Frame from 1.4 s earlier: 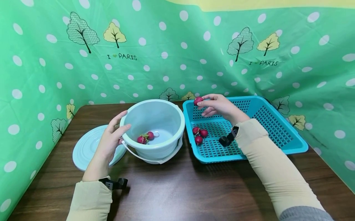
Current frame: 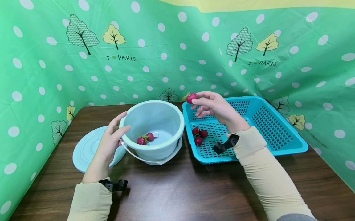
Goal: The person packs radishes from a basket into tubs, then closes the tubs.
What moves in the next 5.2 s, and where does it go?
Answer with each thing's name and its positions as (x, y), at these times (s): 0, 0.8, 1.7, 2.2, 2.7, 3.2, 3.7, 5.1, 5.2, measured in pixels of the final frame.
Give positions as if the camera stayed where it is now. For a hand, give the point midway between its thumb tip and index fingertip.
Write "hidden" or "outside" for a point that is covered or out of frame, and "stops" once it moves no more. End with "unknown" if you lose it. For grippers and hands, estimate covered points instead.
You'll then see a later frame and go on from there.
red radish: (192, 98) (178, 102) (161, 107) (157, 109) (157, 112) (167, 138) stops
right hand: (197, 100) (183, 103) (167, 107) (163, 109) (163, 114) (166, 110) (172, 108) (199, 104) (200, 104)

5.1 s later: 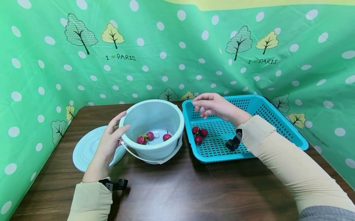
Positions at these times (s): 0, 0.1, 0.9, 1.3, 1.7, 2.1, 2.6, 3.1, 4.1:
red radish: (204, 133) (204, 133) (204, 133) (204, 133) (203, 132) (203, 132) (203, 132) (205, 132) (200, 121)
right hand: (199, 103) (200, 103) (207, 117) (207, 126) (208, 130) (209, 133) (210, 134) (211, 133) (206, 122)

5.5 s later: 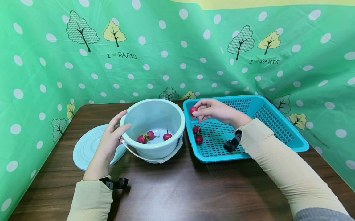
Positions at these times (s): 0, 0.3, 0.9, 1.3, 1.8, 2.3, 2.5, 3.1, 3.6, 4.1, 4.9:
red radish: (194, 111) (191, 111) (185, 109) (181, 106) (175, 104) (150, 140) stops
right hand: (199, 112) (196, 112) (191, 110) (187, 106) (180, 106) (180, 105) (182, 106) (191, 106) (198, 109) (199, 115) (200, 125)

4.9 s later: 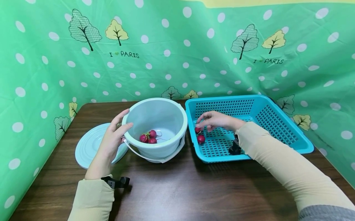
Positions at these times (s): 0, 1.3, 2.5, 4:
red radish: (198, 130) (199, 130) (199, 130) (199, 117)
right hand: (202, 125) (205, 131) (206, 131) (205, 118)

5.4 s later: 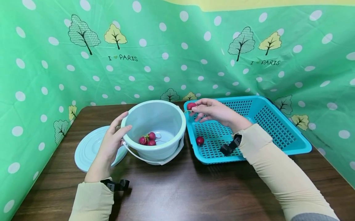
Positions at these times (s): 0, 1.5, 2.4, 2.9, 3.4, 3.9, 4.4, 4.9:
red radish: (191, 107) (181, 104) (175, 103) (166, 106) (156, 108) (154, 109) (151, 115) (166, 136)
right hand: (197, 108) (189, 106) (182, 105) (173, 108) (163, 109) (161, 110) (161, 110) (164, 109)

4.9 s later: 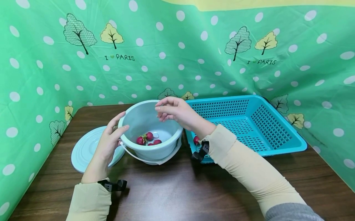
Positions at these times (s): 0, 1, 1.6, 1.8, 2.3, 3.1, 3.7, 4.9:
right hand: (161, 108) (181, 107) (193, 116) (196, 121) (199, 130) (201, 138) (203, 143) (204, 145)

